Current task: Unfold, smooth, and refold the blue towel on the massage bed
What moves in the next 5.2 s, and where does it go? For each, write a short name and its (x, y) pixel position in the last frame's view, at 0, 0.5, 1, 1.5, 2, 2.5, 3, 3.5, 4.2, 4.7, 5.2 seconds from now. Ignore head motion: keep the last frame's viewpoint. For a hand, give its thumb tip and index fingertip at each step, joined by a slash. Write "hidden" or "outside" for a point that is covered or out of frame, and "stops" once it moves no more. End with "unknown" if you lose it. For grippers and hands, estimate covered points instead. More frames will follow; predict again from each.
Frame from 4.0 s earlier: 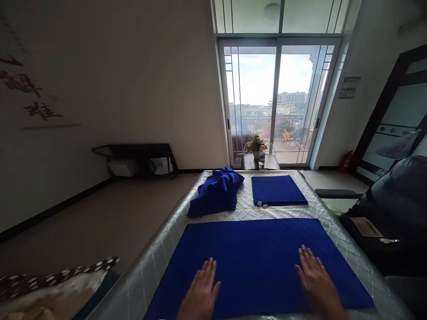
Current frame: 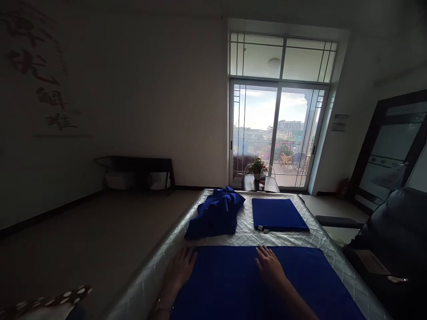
large blue towel: (256, 284) (256, 285) (260, 288) (260, 289) (255, 288) (256, 289) (256, 293) (257, 290) (256, 291) stops
right hand: (257, 260)/(256, 249) (286, 258)/(286, 246) (304, 256)/(304, 246) (273, 260)/(268, 248) (256, 260)/(255, 249) (302, 258)/(302, 248) (314, 257)/(316, 248) (261, 259)/(259, 246) (280, 258)/(279, 247) unknown

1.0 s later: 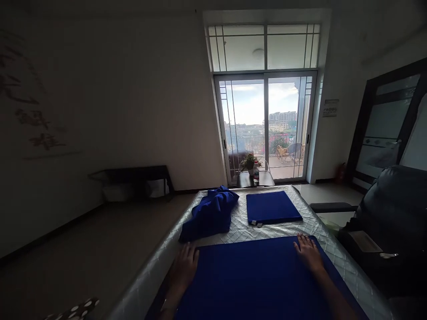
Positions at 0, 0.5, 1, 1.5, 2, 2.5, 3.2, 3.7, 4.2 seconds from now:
left hand: (197, 252)/(197, 245) (249, 254)/(250, 244) (245, 255)/(247, 243) (206, 255)/(206, 245) (193, 259)/(194, 249) (249, 254)/(250, 242) (228, 253)/(230, 243) (185, 264)/(193, 254) (229, 248)/(227, 238)
right hand: (296, 244)/(296, 234) (263, 251)/(260, 241) (248, 254)/(247, 243) (294, 246)/(294, 236) (306, 244)/(309, 235) (253, 252)/(251, 240) (271, 249)/(271, 238) unknown

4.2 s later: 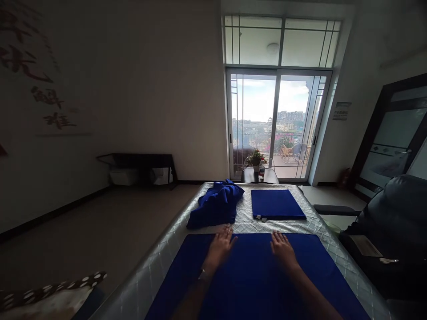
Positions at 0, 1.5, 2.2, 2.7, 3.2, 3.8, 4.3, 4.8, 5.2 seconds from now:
left hand: (236, 239)/(234, 229) (209, 240)/(203, 233) (235, 244)/(237, 235) (217, 243)/(217, 234) (217, 243)/(214, 234) (217, 243)/(214, 234) (208, 242)/(206, 234) (209, 238)/(206, 229) (259, 246)/(261, 238)
right hand: (270, 242)/(270, 233) (308, 246)/(309, 236) (309, 244)/(308, 236) unknown

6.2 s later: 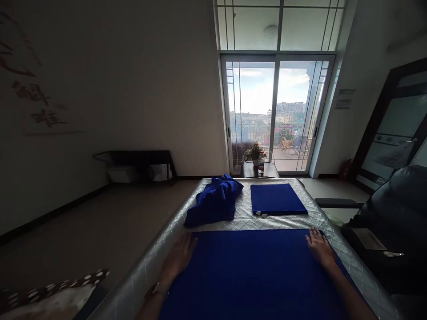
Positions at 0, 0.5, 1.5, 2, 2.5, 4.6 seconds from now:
left hand: (193, 243)/(192, 234) (202, 236)/(195, 230) (234, 244)/(233, 232) (201, 241)/(194, 232) (217, 239)/(214, 230) (197, 244)/(201, 237)
right hand: (309, 238)/(309, 229) (305, 236)/(305, 229) (281, 243)/(279, 231) (309, 239)/(310, 230) (280, 241)/(282, 232) (311, 240)/(312, 230)

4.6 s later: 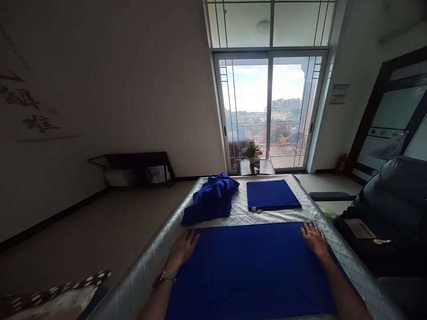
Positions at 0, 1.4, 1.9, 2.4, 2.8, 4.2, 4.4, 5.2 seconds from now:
left hand: (194, 241)/(198, 234) (247, 238)/(250, 227) (210, 238)/(215, 230) unknown
right hand: (303, 231)/(305, 222) (250, 235)/(251, 225) (284, 233)/(284, 224) (306, 230)/(308, 224) (264, 232)/(264, 222) (305, 231)/(308, 223) (306, 231)/(308, 223) (251, 238)/(249, 227)

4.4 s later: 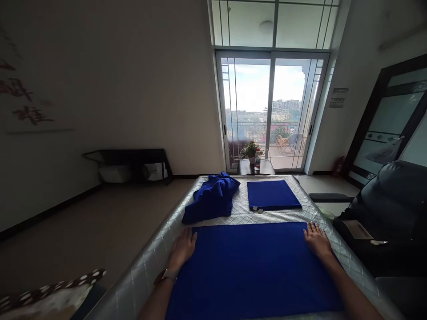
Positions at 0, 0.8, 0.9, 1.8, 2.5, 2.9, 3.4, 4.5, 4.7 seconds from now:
left hand: (193, 236)/(190, 230) (251, 236)/(251, 227) (249, 237)/(250, 226) (197, 236)/(194, 228) (254, 243)/(252, 232) (201, 251)/(201, 239) (198, 251)/(193, 240) (197, 275)/(200, 254) (168, 303)/(178, 276)
right hand: (307, 231)/(309, 223) (253, 238)/(250, 227) (255, 236)/(254, 226) (306, 232)/(306, 223) (254, 243)/(254, 231) (296, 242)/(294, 231) unknown

